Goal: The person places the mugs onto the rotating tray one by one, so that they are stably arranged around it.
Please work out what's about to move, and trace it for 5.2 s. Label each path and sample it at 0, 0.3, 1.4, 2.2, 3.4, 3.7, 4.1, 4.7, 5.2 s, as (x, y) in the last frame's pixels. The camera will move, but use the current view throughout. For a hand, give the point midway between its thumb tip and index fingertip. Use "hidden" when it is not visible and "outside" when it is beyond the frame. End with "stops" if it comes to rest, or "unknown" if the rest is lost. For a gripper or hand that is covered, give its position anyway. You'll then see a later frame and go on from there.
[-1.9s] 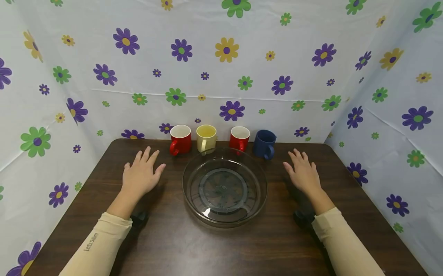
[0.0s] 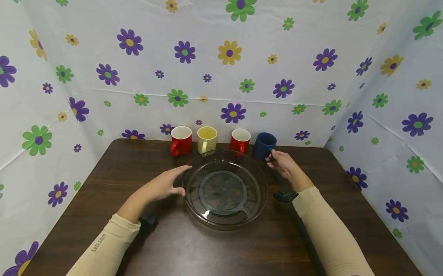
dark blue mug: (264, 146) (265, 146) (272, 148) (274, 140) (247, 144) (239, 149) (231, 155) (224, 161) (222, 162)
right hand: (271, 155) (272, 154) (283, 156) (289, 148) (264, 149) (256, 154) (248, 158) (239, 163) (237, 163)

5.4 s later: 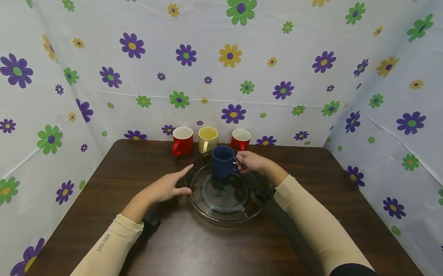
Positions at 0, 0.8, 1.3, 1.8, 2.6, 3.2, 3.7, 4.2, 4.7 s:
right hand: (237, 162) (237, 162) (236, 162) (237, 162) (245, 146) (240, 151) (242, 150) (249, 150) (250, 148)

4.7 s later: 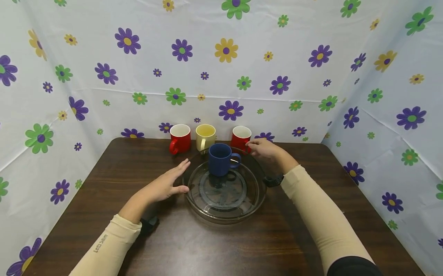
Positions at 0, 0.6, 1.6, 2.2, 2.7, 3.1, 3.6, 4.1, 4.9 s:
red mug with white interior: (241, 138) (241, 138) (241, 137) (241, 137) (241, 138) (241, 137) (244, 137) (252, 135) (263, 130)
right hand: (248, 145) (251, 144) (248, 149) (249, 146) (249, 146) (250, 146) (254, 144) (263, 142) (277, 139)

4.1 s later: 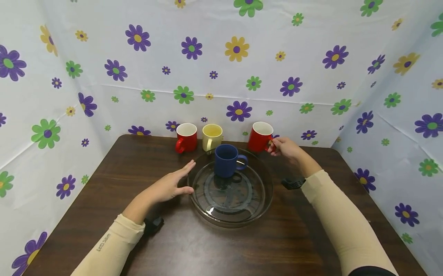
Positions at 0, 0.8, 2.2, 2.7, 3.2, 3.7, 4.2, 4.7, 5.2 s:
red mug with white interior: (260, 136) (272, 132) (261, 155) (255, 165) (248, 173) stops
right hand: (272, 144) (286, 142) (278, 168) (271, 177) (260, 184) (257, 187) (250, 191) stops

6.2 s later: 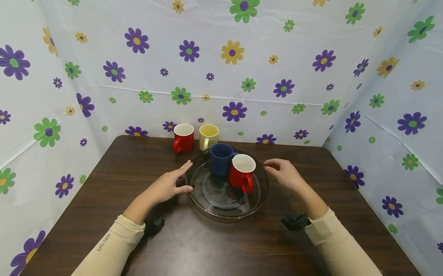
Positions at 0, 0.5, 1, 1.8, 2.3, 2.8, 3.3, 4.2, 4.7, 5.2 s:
red mug with white interior: (184, 137) (184, 137) (184, 137) (184, 137) (184, 137) (185, 137) (185, 137) (182, 136) (181, 138) (195, 149)
left hand: (191, 177) (192, 176) (190, 176) (185, 173) (169, 147) (176, 144) (179, 145) (173, 145) (168, 151) (176, 161)

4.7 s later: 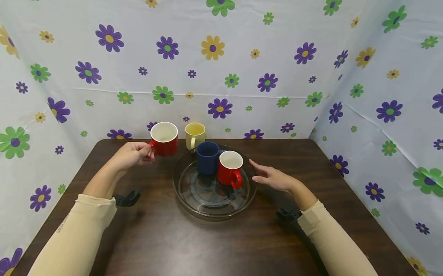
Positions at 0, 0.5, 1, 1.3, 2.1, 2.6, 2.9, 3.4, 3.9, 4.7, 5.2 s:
red mug with white interior: (164, 139) (179, 150) (199, 167) (211, 175) (222, 189) (222, 189) (223, 189) stops
left hand: (151, 153) (160, 163) (178, 182) (189, 189) (203, 200) (204, 199) (205, 199) (205, 200) (209, 199) (196, 171) (184, 145)

